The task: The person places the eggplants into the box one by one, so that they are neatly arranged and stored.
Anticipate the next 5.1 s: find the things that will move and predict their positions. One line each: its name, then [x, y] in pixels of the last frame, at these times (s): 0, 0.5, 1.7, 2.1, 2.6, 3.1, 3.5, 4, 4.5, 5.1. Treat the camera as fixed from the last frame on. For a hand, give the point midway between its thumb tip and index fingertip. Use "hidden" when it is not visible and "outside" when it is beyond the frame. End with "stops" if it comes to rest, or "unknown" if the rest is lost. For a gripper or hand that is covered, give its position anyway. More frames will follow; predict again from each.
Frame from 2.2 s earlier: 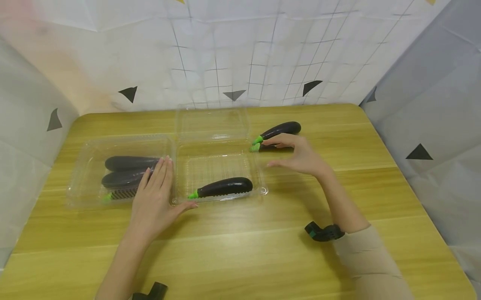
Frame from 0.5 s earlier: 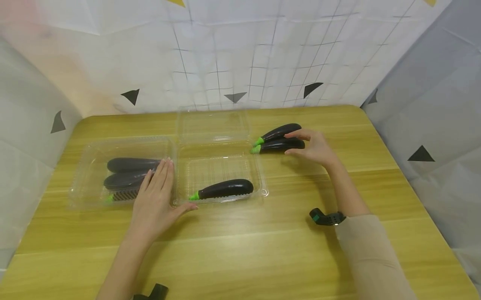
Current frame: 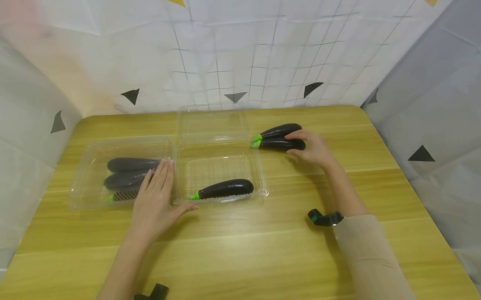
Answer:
dark purple eggplant with green stem: [280, 144] [280, 147] [281, 137] [273, 137] [261, 139] [244, 147] [226, 159] [219, 167] [221, 175] [223, 175]
right hand: [291, 145] [292, 150] [294, 140] [287, 140] [276, 141] [258, 148] [240, 160] [232, 166] [233, 170] [242, 161]

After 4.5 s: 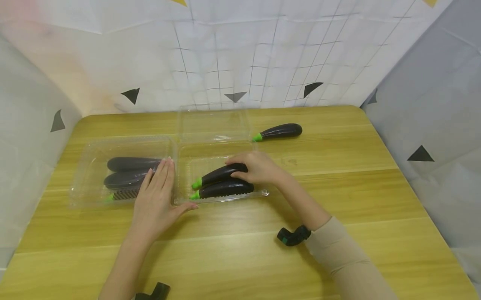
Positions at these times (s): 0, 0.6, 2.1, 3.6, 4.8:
right hand: [233, 169] [242, 161] [283, 137] [289, 135] [295, 138]

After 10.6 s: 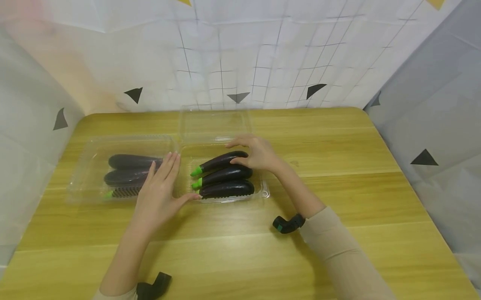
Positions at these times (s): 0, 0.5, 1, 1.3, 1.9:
left hand: [194, 176] [195, 174] [193, 166] [194, 161] [195, 161]
right hand: [234, 155] [242, 144] [247, 136] [250, 134] [255, 129]

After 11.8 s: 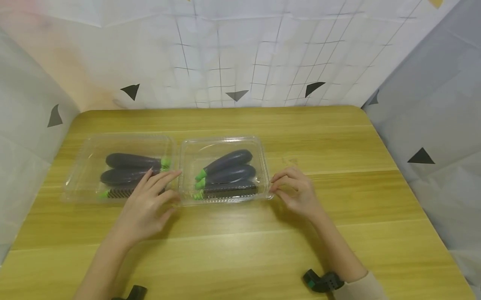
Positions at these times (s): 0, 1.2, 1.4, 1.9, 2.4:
clear plastic box with hinged lid: [225, 170] [224, 168] [224, 167] [223, 166] [217, 163]
left hand: [182, 205] [184, 200] [184, 201] [180, 197] [180, 192]
right hand: [278, 191] [279, 187] [277, 179] [274, 173] [266, 171]

